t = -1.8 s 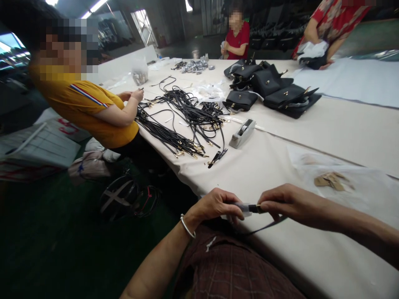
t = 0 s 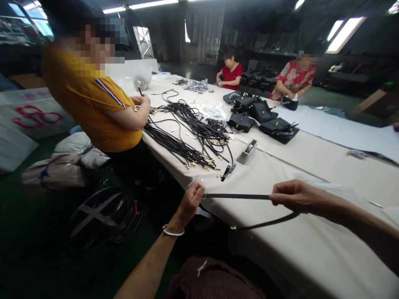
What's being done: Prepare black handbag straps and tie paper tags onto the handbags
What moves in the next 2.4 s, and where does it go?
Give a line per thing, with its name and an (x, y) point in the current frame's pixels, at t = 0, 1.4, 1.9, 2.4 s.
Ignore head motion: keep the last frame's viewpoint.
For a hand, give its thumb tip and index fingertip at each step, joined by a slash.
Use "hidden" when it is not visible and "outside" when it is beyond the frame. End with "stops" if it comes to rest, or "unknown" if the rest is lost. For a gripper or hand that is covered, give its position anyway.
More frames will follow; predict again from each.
black handbag strap with gold clasps: (262, 198) (292, 163) (262, 172) (324, 125)
clear plastic strap sleeve: (198, 194) (213, 180) (200, 173) (277, 167)
left hand: (205, 187)/(201, 195) (249, 136)/(242, 147) (213, 163)/(209, 170) (355, 123)/(333, 126)
right hand: (267, 202)/(277, 209) (253, 153)/(274, 156) (303, 168)/(320, 181) unknown

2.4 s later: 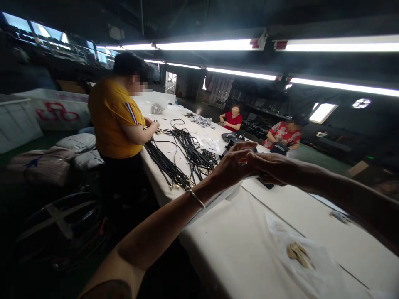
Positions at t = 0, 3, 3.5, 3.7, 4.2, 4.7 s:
black handbag strap with gold clasps: (252, 164) hidden (270, 196) (273, 202) (281, 219) (277, 192)
clear plastic strap sleeve: (226, 188) hidden (269, 194) (271, 199) (277, 215) (277, 188)

